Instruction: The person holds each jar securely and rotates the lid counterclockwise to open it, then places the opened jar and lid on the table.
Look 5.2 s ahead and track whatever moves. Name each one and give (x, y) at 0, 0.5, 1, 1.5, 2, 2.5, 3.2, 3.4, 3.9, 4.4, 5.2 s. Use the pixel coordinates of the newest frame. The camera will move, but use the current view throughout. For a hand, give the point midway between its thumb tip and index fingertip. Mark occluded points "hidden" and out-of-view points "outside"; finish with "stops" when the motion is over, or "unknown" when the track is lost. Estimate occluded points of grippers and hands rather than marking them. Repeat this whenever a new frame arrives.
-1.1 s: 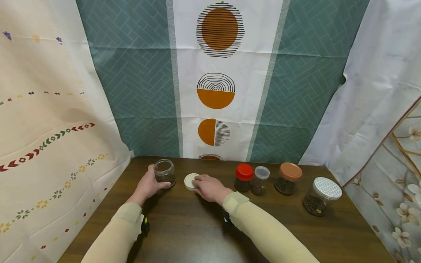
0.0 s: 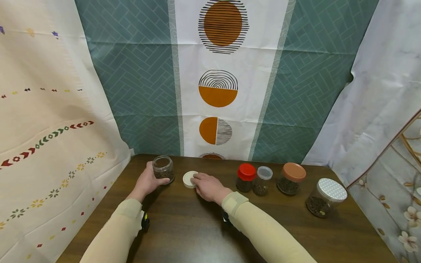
left hand: (160, 173) (160, 172) (158, 170) (160, 167) (163, 165) (181, 165) (199, 171) (204, 173) (213, 177) (224, 178) (235, 177)
right hand: (192, 185) (192, 185) (191, 184) (193, 186) (204, 188) (218, 191) (233, 198) (239, 200) (249, 202) (255, 202) (261, 202)

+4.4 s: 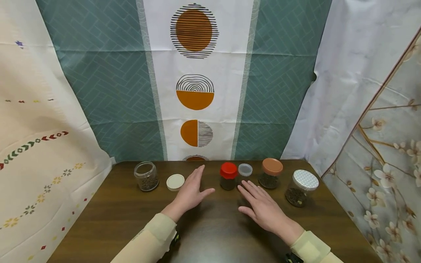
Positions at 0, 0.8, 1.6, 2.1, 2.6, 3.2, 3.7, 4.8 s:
small spice jar with red lid: (228, 180) (228, 180) (228, 180) (228, 179) (228, 179) (226, 180) (222, 186) (215, 200)
red lid: (229, 170) (229, 170) (229, 170) (228, 170) (228, 170) (227, 173) (223, 178) (216, 191)
left hand: (207, 178) (217, 176) (222, 173) (224, 173) (227, 174) (226, 176) (222, 181) (216, 196)

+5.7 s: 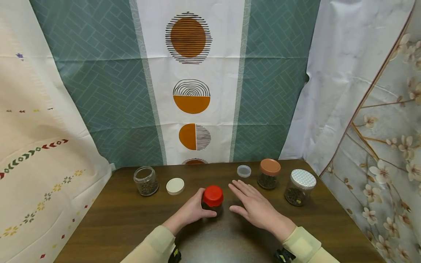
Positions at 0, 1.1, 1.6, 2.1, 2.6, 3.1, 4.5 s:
red lid: (213, 196) (212, 200) (216, 204) stops
left hand: (211, 203) (207, 207) (207, 211) stops

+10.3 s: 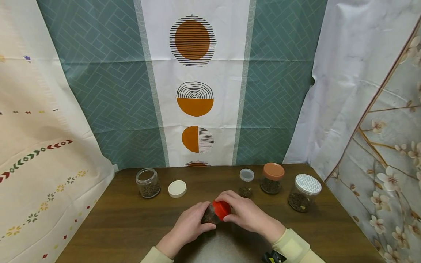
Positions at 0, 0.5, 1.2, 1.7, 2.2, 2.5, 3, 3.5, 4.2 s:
right hand: (217, 212) (215, 203) (215, 206) (215, 207) (215, 209) (216, 209) (214, 203) stops

